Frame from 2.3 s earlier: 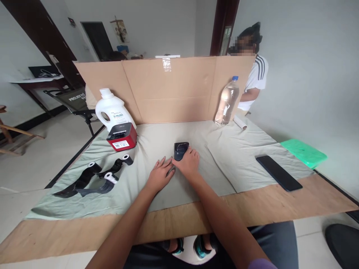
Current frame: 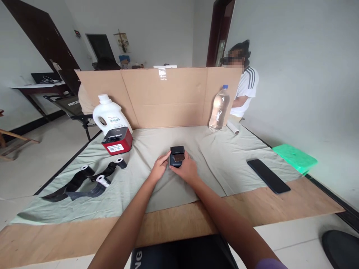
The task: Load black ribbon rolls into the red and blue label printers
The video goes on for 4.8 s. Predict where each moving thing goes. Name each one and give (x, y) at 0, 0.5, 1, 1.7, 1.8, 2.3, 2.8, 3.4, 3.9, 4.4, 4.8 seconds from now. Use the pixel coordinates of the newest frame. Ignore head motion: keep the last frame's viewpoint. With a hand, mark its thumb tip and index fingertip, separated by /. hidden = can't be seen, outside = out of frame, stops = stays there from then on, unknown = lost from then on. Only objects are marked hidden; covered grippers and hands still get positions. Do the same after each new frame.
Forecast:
black ribbon roll with white core: (87, 170) (87, 170) (87, 170) (87, 170) (87, 170) (87, 170) (87, 170) (87, 170) (81, 161) (74, 151) (165, 148)
black ribbon roll with white core: hidden hidden hidden hidden hidden hidden (168, 143) (113, 173) (112, 177) stops
left hand: (166, 161)/(171, 151) (168, 155)/(167, 146) (170, 148)/(170, 142) (178, 155)/(180, 154) (178, 155)/(180, 154) (178, 153)/(180, 151) (168, 147)/(167, 144) (121, 176)/(116, 165) (86, 160)/(79, 152) (75, 152)/(73, 145) (162, 149)/(159, 144)
right hand: (171, 167)/(183, 151) (172, 166)/(184, 151) (172, 166)/(184, 151) (172, 166)/(184, 150) (172, 166)/(184, 150) (172, 165)/(184, 151) (171, 164)/(183, 150) (171, 164)/(183, 150) (171, 165)/(183, 150) (172, 166)/(184, 151) (170, 144)/(165, 142)

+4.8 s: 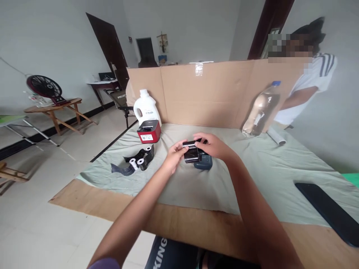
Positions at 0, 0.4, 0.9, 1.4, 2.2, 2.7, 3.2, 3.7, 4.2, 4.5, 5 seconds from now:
black ribbon roll with white core: (190, 146) (201, 143) (201, 152) (201, 152) hidden hidden hidden hidden hidden hidden hidden
left hand: (189, 147)/(186, 141) (203, 160)/(193, 149) (205, 164)/(197, 155) (207, 165)/(205, 162) (206, 167)/(208, 168) (206, 166)/(208, 167) (193, 157)/(196, 150) (190, 160)/(197, 151) (196, 158)/(200, 154) (191, 152)/(195, 155) (190, 152)/(196, 156)
right hand: (197, 143)/(193, 140) (207, 142)/(202, 143) (206, 149)/(203, 148) (202, 150)/(202, 148) (204, 149)/(203, 143) (203, 152)/(203, 147) (202, 152)/(203, 147) (207, 151)/(206, 146) (206, 170)/(207, 153) (194, 163)/(212, 150) (191, 165)/(207, 153)

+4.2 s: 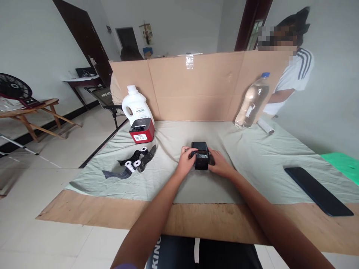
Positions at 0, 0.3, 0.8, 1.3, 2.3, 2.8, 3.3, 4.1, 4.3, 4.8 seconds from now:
small dark blue label printer: (200, 154) (198, 152) (197, 153) (252, 134) (260, 137) stops
red label printer with black lid: (142, 131) (142, 131) (142, 131) (142, 131) (142, 131) (142, 131) (176, 132) (201, 154) stops
left hand: (195, 155)/(198, 151) (190, 149)/(194, 152) (189, 149)/(195, 153) (196, 157)/(200, 157) (141, 134)/(146, 137) (133, 130)/(138, 127) (163, 133)/(164, 125) (190, 157)/(188, 145) stops
right hand: (206, 165)/(205, 149) (193, 159)/(210, 145) (190, 162)/(205, 149) (244, 140)/(249, 133) unknown

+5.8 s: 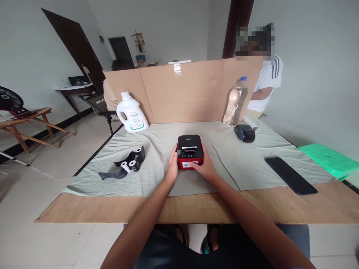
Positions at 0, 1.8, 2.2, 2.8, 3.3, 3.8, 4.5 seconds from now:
black ribbon roll with white core: hidden hidden hidden (184, 146) (184, 146) (182, 143) (179, 141)
right hand: (190, 162)/(201, 142) (190, 162)/(201, 142) (190, 162)/(202, 141) (199, 144)/(196, 139) (194, 142)/(196, 150) (192, 148)/(189, 151) (185, 143)/(187, 140)

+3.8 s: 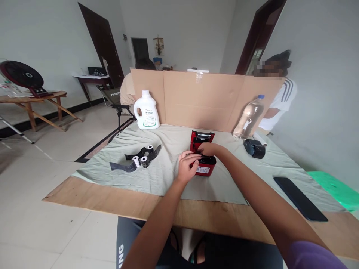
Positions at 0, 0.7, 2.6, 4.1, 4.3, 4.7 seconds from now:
black ribbon roll with white core: (150, 149) (150, 149) (159, 138) (205, 130) stops
black ribbon roll with white core: (201, 148) (197, 145) (153, 141) stops
left hand: (198, 160)/(202, 159) (181, 154)/(187, 157) (177, 151)/(183, 153) (204, 131)/(205, 131) (204, 133)/(205, 131) (203, 134)/(204, 133)
right hand: (204, 154)/(200, 157) (200, 148)/(202, 146) (160, 137)/(159, 129) (207, 133)/(205, 128) (206, 132)/(203, 129) (206, 131)/(203, 131)

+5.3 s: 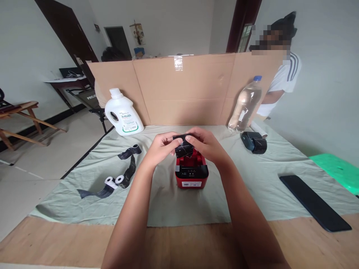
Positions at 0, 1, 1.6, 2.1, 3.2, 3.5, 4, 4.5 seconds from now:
black ribbon roll with white core: (183, 140) (188, 162) (187, 161) (186, 161) (188, 168) (189, 167) (189, 162) (190, 162)
left hand: (183, 141)/(184, 138) (186, 181)/(194, 174) (186, 178)/(192, 176) (186, 177)/(191, 176) (185, 178)/(190, 176) (182, 175)/(189, 172) (179, 170)/(186, 166) (177, 170)/(184, 166)
right hand: (186, 137)/(185, 140) (194, 157)/(192, 159) (196, 156)/(191, 161) (196, 157)/(190, 160) (202, 147)/(202, 143) (203, 142)/(199, 141) (204, 138)/(199, 143) (204, 137)/(200, 144)

